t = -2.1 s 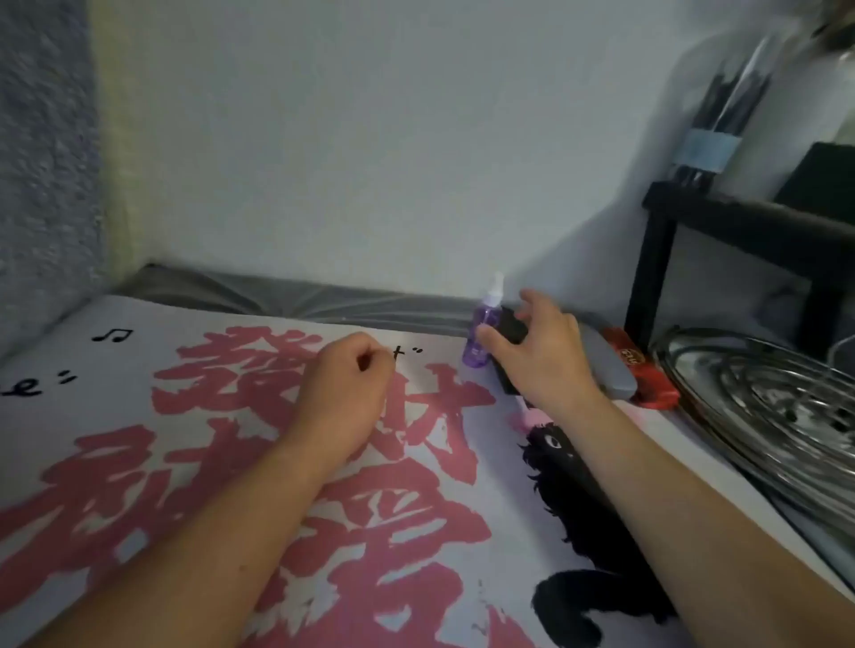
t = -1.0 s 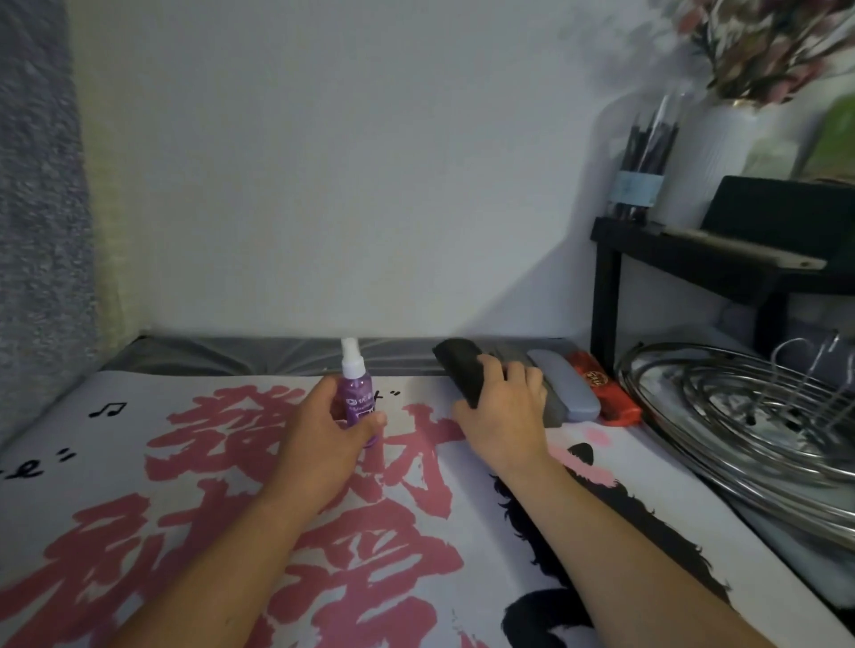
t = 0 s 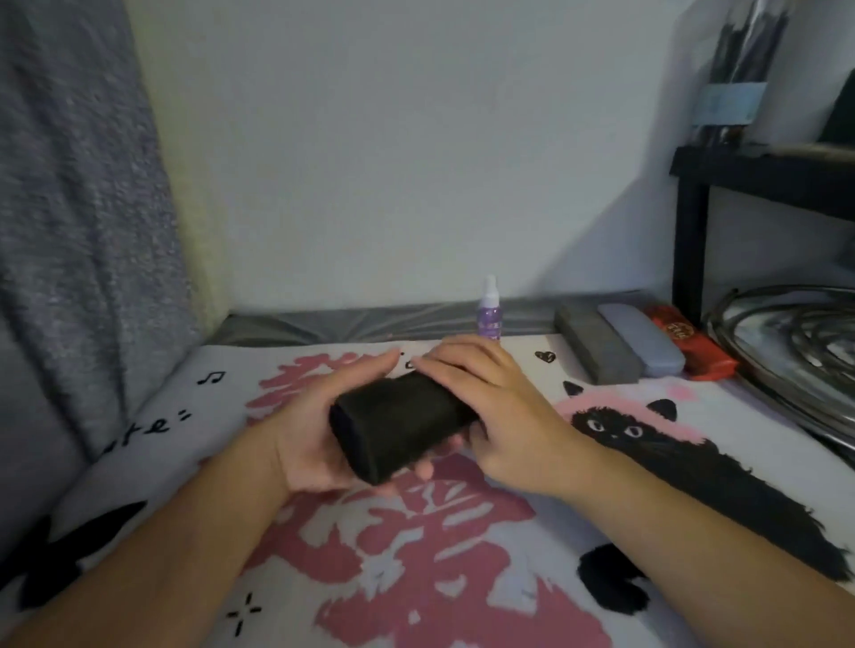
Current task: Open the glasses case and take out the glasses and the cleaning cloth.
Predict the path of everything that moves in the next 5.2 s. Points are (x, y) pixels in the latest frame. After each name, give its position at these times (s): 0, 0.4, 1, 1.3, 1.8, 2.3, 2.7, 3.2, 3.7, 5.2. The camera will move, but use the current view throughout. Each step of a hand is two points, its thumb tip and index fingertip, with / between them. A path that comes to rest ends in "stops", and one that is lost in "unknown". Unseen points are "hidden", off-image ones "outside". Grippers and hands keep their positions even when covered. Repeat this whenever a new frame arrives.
black glasses case: (401, 422) (390, 372) (421, 432) (413, 434) (388, 428) (384, 426) (387, 429) (378, 431) stops
gray-framed glasses: hidden hidden (407, 436) (407, 436) (407, 436) (394, 428) (388, 431) (386, 391) (388, 395) hidden
left hand: (410, 357)/(454, 402) (428, 372)/(429, 366) (368, 360)/(380, 348) (359, 389)/(387, 386) (322, 403)/(344, 397) (323, 406)/(340, 399) (321, 397)/(344, 394) (383, 398)/(395, 380) (340, 356)/(348, 372) (384, 451)/(383, 392)
right hand: (463, 422)/(422, 355) (421, 409)/(411, 361) (470, 373)/(464, 375) (468, 386)/(500, 414) (450, 394)/(469, 419) (444, 401)/(461, 409) (466, 410)/(450, 421) (468, 359)/(454, 365) (492, 374)/(470, 370) (442, 431)/(430, 441)

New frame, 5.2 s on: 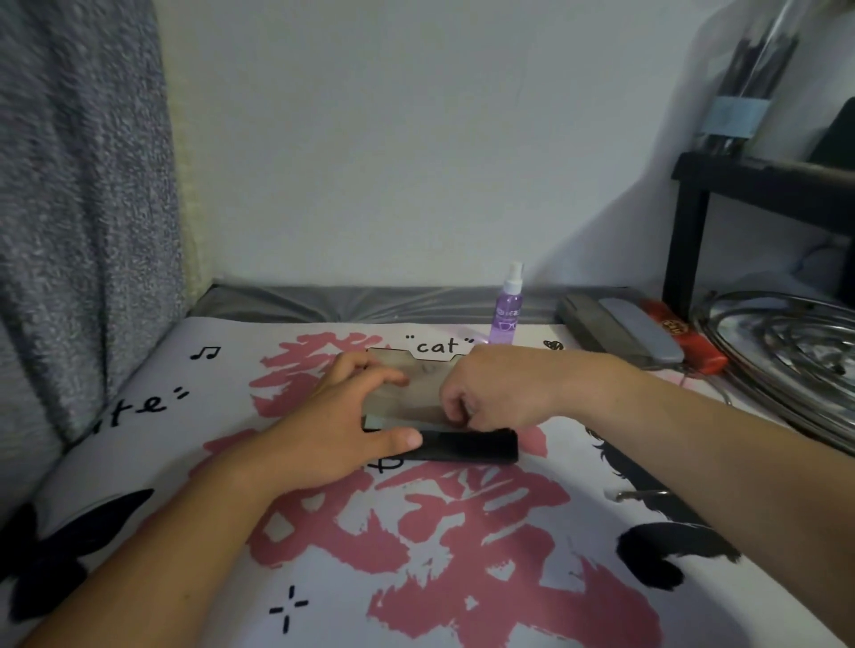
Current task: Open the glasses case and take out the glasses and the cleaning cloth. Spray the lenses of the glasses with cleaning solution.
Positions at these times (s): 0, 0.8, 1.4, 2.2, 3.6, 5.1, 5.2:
purple spray bottle: (508, 309) (508, 309) (508, 309) (508, 309) (508, 309) (530, 339) (531, 350)
black glasses case: (430, 414) (407, 354) (397, 333) stops
gray-framed glasses: hidden (726, 417) (726, 417) (726, 417) (522, 446) (390, 297) (400, 308)
light blue cleaning cloth: hidden (459, 394) (451, 375) (421, 387) (404, 389) stops
left hand: (421, 436)/(413, 375) (394, 356)/(398, 332) (437, 379)/(433, 380) (412, 334)/(409, 353) (389, 326)/(411, 309) (319, 292)/(332, 293) (329, 298)/(340, 300)
right hand: (473, 416)/(462, 426) (473, 349)/(479, 381) (479, 322)/(431, 357) (429, 317)/(436, 350) (576, 210)/(548, 240) (537, 271)/(515, 278) (527, 285)/(509, 299)

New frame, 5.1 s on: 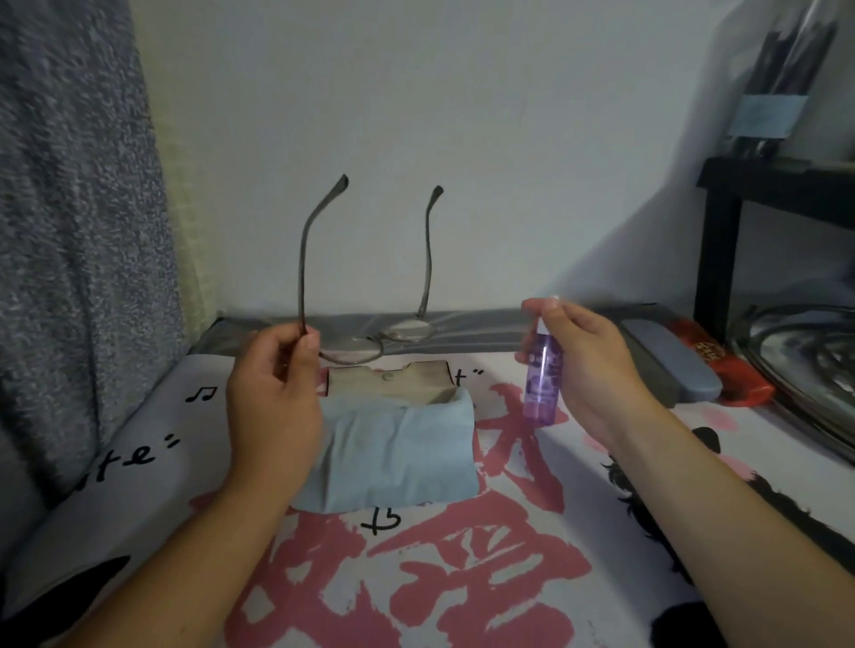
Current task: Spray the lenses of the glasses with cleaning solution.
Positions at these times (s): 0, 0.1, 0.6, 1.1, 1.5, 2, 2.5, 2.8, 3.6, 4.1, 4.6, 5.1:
purple spray bottle: (542, 374) (543, 385) hidden hidden hidden (492, 419) (434, 436) (429, 439) (393, 461) (459, 394) (450, 389) (494, 354)
gray-framed glasses: (381, 338) (392, 349) (396, 356) (388, 355) (389, 353) (378, 348) (372, 346) (374, 347) (372, 346) (378, 353) (393, 360) (391, 356)
left hand: (307, 334)/(320, 335) (318, 339)/(329, 342) (328, 346)/(340, 347) (325, 339)/(333, 340) (322, 343)/(333, 339) (312, 336)/(325, 333) (304, 338)/(314, 333) (308, 338)/(318, 332) (297, 336)/(308, 329) (315, 339)/(325, 337) (341, 353)/(345, 351) (335, 349)/(342, 345)
right hand: (547, 299)/(523, 307) (536, 315)/(516, 331) (501, 385)/(537, 403) (487, 388)/(490, 387) (502, 370)/(511, 370) (481, 329)/(483, 351) (440, 367)/(412, 389) (437, 391)/(414, 387) (372, 489)/(351, 416) (444, 425)/(445, 278) (443, 414)/(410, 321) (483, 383)/(471, 284)

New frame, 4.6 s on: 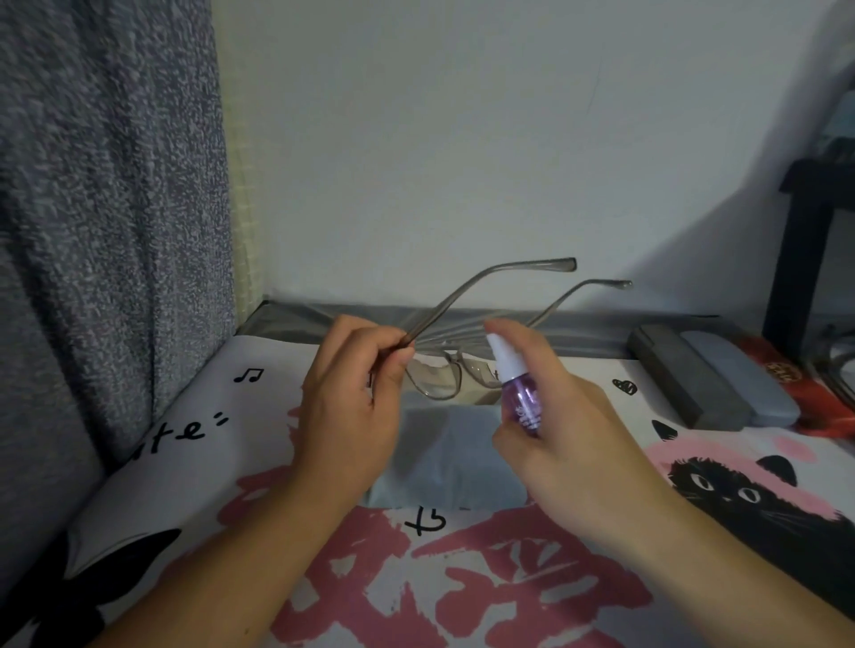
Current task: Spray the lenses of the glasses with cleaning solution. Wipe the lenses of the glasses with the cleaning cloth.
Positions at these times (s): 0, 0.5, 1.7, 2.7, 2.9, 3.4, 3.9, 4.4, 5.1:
purple spray bottle: (520, 394) (567, 360) (490, 406) (644, 339) (607, 350) stops
gray-framed glasses: (454, 358) (453, 354) (454, 321) (450, 348) (461, 364) (451, 439) (439, 495) (439, 497) (470, 496)
light blue cleaning cloth: (444, 454) (444, 454) (444, 454) (444, 454) (444, 454) (444, 454) (458, 480) (457, 476) (585, 404)
left hand: (396, 346)/(400, 344) (391, 341)/(398, 338) (385, 353)/(387, 355) (378, 337)/(388, 358) (378, 336)/(394, 342) (360, 379)/(383, 380) (370, 418)/(389, 420) (372, 421)/(394, 419) (407, 398)/(430, 389)
right hand: (501, 419)/(476, 319) (542, 389)/(541, 284) (482, 427)/(465, 341) (628, 334)/(635, 321) (591, 345)/(603, 330) (531, 367)/(556, 422) (497, 462)/(536, 480) (515, 450)/(537, 464) (595, 291)/(609, 302)

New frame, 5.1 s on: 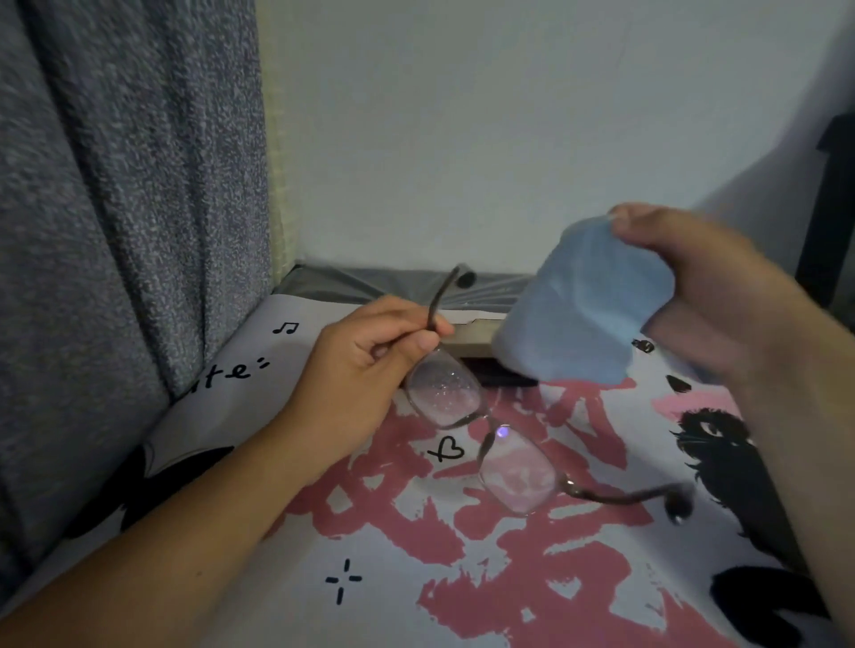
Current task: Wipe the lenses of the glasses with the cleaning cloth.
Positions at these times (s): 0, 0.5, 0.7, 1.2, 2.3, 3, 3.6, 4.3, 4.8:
gray-framed glasses: (486, 418) (524, 427) (529, 420) (529, 430) (514, 432) (510, 446) (509, 423) (529, 426) (504, 440)
light blue cleaning cloth: (585, 305) (509, 398) (503, 400) (491, 411) (490, 446) (471, 459) (469, 439) (476, 446) (475, 447)
left hand: (431, 333)/(453, 324) (468, 330)/(489, 318) (477, 334)/(499, 324) (483, 337)/(499, 333) (476, 334)/(491, 331) (483, 344)/(501, 340) (469, 328)/(487, 325) (485, 331)/(505, 326) (478, 332)/(495, 325)
right hand: (608, 233)/(621, 243) (504, 362)/(496, 349) (480, 395)/(475, 370) (481, 405)/(477, 398) (458, 398)/(449, 357) (450, 422)/(443, 350) (471, 385)/(450, 333) (465, 371)/(478, 307) (485, 430)/(448, 370)

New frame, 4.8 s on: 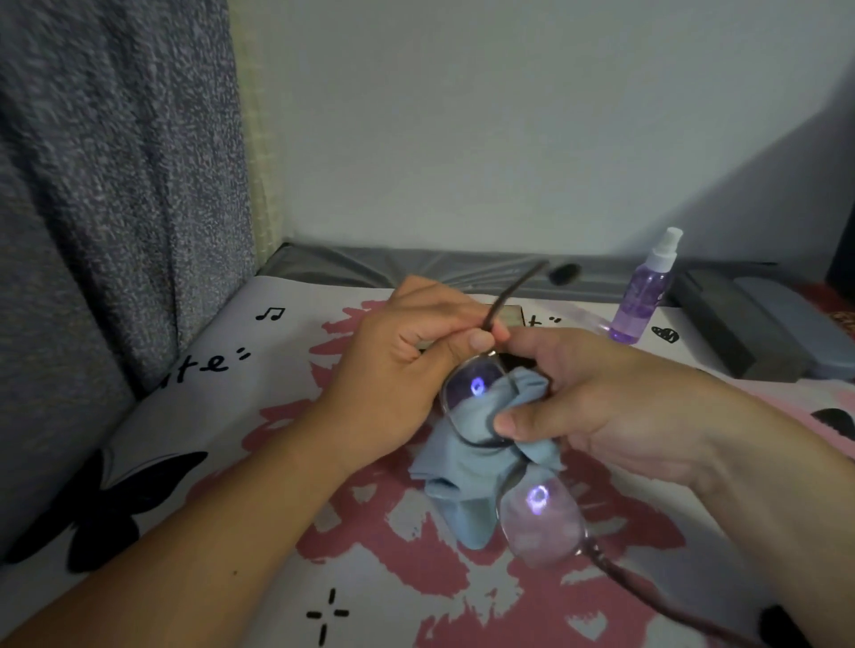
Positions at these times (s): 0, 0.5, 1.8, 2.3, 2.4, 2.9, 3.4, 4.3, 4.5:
gray-framed glasses: (518, 454) (558, 438) (526, 388) (504, 358) (501, 364) (481, 345) (484, 355) (469, 349) (481, 363)
light blue cleaning cloth: (481, 454) (491, 444) (558, 358) (622, 346) (645, 324) (537, 417) (519, 439) (505, 423) (501, 452)
left hand: (488, 324)/(508, 316) (504, 326)/(531, 318) (453, 299)/(469, 290) (429, 277)/(441, 269) (432, 286)/(444, 279) (404, 284)/(425, 268) (422, 272)/(436, 269) (418, 281)/(435, 272) (431, 287)/(445, 277)
right hand: (494, 440)/(451, 368) (476, 376)/(493, 283) (545, 292)/(555, 261) (617, 233)/(608, 258) (632, 214)/(618, 226) (572, 259)/(586, 268) (495, 401)/(500, 409) (496, 373)/(471, 373) (483, 382)/(470, 412)

